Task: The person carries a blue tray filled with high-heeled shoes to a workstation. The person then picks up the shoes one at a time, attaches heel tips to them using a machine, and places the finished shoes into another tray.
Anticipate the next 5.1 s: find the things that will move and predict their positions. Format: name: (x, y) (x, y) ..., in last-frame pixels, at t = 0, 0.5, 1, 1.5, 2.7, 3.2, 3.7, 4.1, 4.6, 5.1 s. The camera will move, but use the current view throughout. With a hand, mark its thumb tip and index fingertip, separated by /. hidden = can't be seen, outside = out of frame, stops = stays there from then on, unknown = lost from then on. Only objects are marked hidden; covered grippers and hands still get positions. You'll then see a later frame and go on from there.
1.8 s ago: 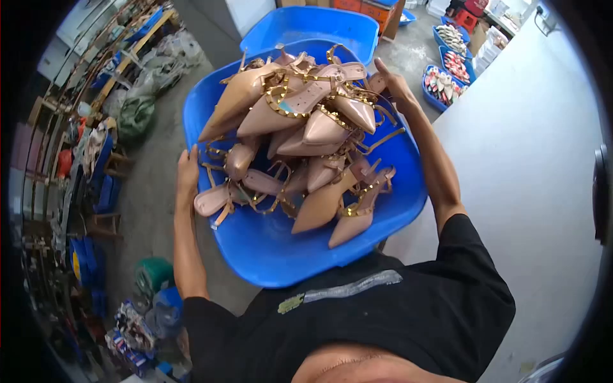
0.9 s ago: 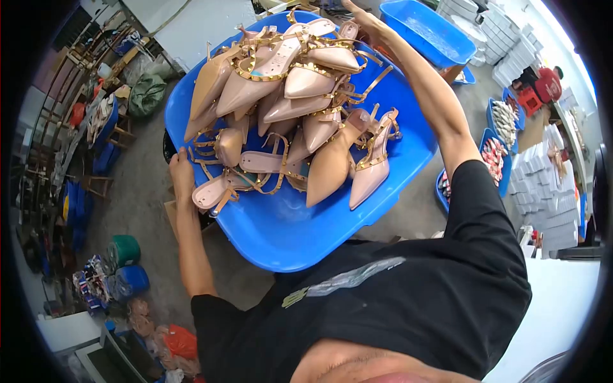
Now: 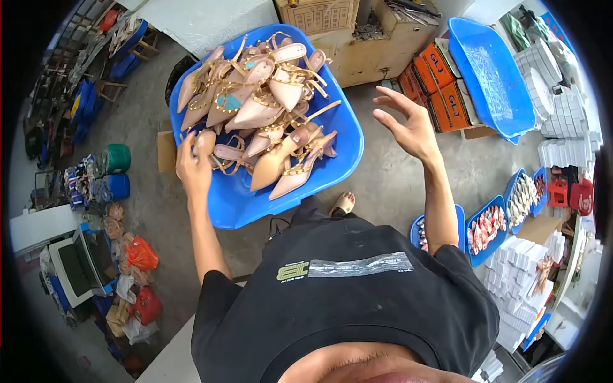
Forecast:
blue plastic tray: (265, 126) (267, 103) stops
left hand: (201, 139)/(194, 134) (268, 73)/(263, 55) unknown
right hand: (377, 114)/(381, 89) (497, 52)/(495, 8) (521, 21)/(526, 8) (502, 33)/(501, 7) (454, 26)/outside (466, 44)/(451, 22) (475, 42)/(459, 25) (458, 29)/(445, 14) outside outside

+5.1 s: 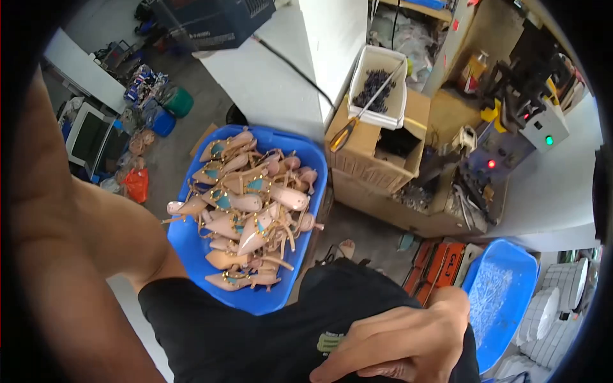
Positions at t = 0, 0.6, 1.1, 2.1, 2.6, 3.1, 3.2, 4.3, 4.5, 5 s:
pink studded high-heeled shoe: hidden hidden (211, 197) (473, 169) (471, 158) (474, 155) (474, 155) (480, 175) (475, 201) (476, 172)
right hand: outside/(328, 379) (425, 263)/(427, 223) (440, 267)/(445, 239) (463, 186)/(488, 173) (461, 174)/(484, 161) (465, 170)/(486, 160) (465, 170)/(486, 160) (468, 192)/(484, 189) (473, 220)/(475, 217) (464, 193)/(488, 180)

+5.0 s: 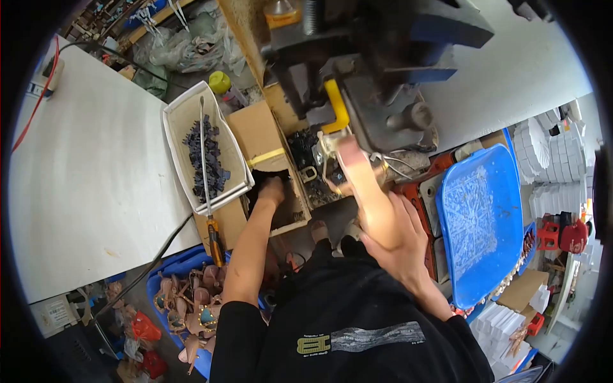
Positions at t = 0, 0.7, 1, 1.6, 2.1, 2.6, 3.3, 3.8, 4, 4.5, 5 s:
pink studded high-heeled shoe: (369, 193) (347, 177) (352, 178) (349, 188) (349, 190) (352, 192) (355, 189) (439, 242) (474, 250) (490, 250) (487, 256)
handful of black heel tips: hidden hidden hidden hidden hidden hidden hidden hidden (190, 130) (160, 136) (151, 142)
left hand: (280, 193)/(279, 187) (278, 175)/(278, 162) (280, 171)/(279, 164) (289, 165)/(289, 157) (292, 204)/(300, 193) (293, 192)/(301, 191) (286, 204)/(282, 195) (204, 141)/(198, 122) (196, 138)/(194, 133) (165, 131)/(163, 128) (140, 131)/(144, 132)
right hand: (366, 236)/(392, 194) (349, 210)/(371, 171) (354, 210)/(374, 172) (349, 208)/(370, 172) (344, 209)/(365, 164) (345, 209)/(366, 166) (348, 210)/(369, 165) (462, 255)/(423, 245) (485, 269)/(461, 254) (469, 281)/(500, 256) (487, 264)/(489, 245)

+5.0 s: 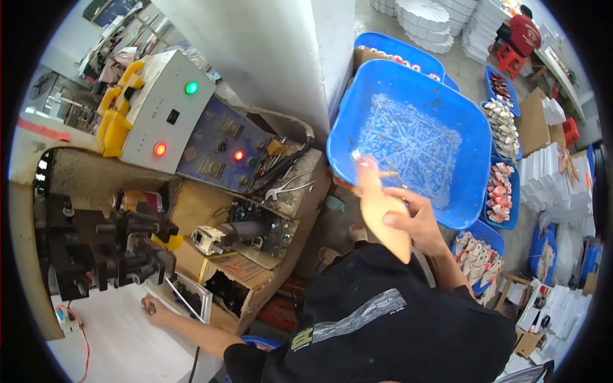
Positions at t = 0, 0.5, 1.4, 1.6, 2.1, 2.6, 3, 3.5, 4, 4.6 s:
pink studded high-heeled shoe: (381, 211) (387, 111) (371, 129) stops
handful of black heel tips: (150, 307) (244, 288) (202, 306) (193, 310) (191, 324) (215, 347) (239, 369) outside (240, 379) hidden
orange-handled screwdriver: (189, 306) (189, 306) (189, 306) (189, 306) (189, 306) (189, 306) (199, 317) (207, 338) (214, 342) (214, 342)
left hand: (141, 306)/(143, 305) (230, 281)/(233, 284) (191, 310)/(188, 305) (181, 317)/(181, 313) (180, 332)/(179, 328) (206, 347)/(205, 342) (229, 369)/(227, 365) outside/(235, 382) (230, 382)/(227, 376) (188, 245)/(186, 242)
right hand: (386, 219)/(384, 193) (367, 134)/(373, 121) (325, 214)/(323, 201) (310, 243)/(307, 231) (251, 311)/(235, 306) (221, 346)/(211, 348) (201, 327)/(210, 321) (197, 337)/(202, 333) (198, 295)/(189, 282) (291, 281)/(278, 268)

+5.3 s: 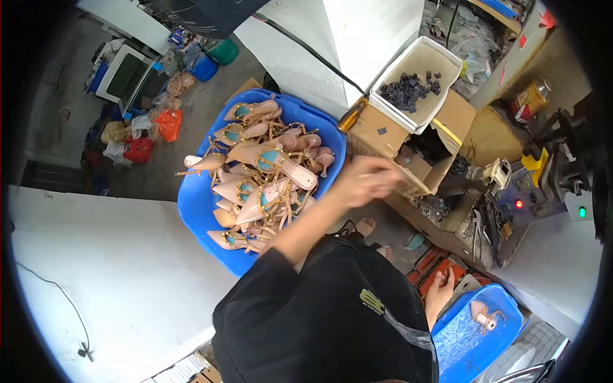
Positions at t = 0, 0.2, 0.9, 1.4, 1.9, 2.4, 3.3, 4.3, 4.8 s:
pink studded high-heeled shoe: (275, 162) (273, 160) (419, 226) (489, 214) (488, 207) (488, 201) (487, 207) (484, 205) (489, 210)
handful of black heel tips: hidden hidden hidden (456, 172) (441, 160) (438, 159) (442, 156) (441, 155) (429, 146)
left hand: (397, 181)/(399, 177) (308, 179)/(317, 163) (452, 230)/(470, 205) (467, 152)/(475, 170) (443, 140)/(449, 151) (445, 147)/(448, 150) (447, 150)/(447, 147) (440, 146)/(448, 144) (432, 134)/(439, 133)
right hand: (441, 273)/(450, 267) (442, 251)/(452, 243) (416, 296)/(459, 237) (475, 227)/(511, 229) unknown

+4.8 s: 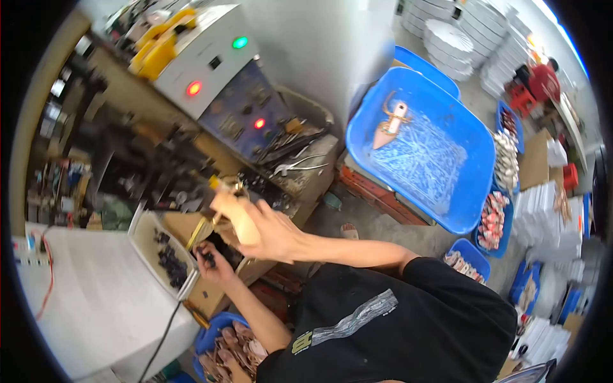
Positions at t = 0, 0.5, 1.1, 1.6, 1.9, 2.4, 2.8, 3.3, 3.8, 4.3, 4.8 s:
pink studded high-heeled shoe: (237, 216) (419, 131) (407, 138) stops
pink studded high-heeled shoe: (269, 357) (269, 357) (269, 357) (269, 357) (271, 356) (268, 355) (257, 320) (276, 200) (246, 199) (243, 200) (249, 204)
handful of black heel tips: (207, 258) (206, 254) (212, 255) (219, 257) hidden hidden hidden hidden (216, 245) stops
left hand: (196, 256)/(194, 249) (193, 253)/(194, 246) (205, 183)/(203, 180) (206, 248)/(211, 239) (246, 349)/(240, 351) (261, 361)/(255, 364) (224, 344)/(217, 329) (225, 228)/(235, 231) (208, 241)/(211, 239) (207, 241)/(211, 236) (200, 246)/(205, 238)
right hand: (249, 251)/(248, 203) (405, 141)/(408, 131) (404, 234)/(405, 235) (397, 243)/(401, 245) (395, 243)/(400, 245) (327, 226)/(330, 227) (283, 328)/(239, 296) (262, 245)/(260, 199) (229, 239)/(225, 198) stops

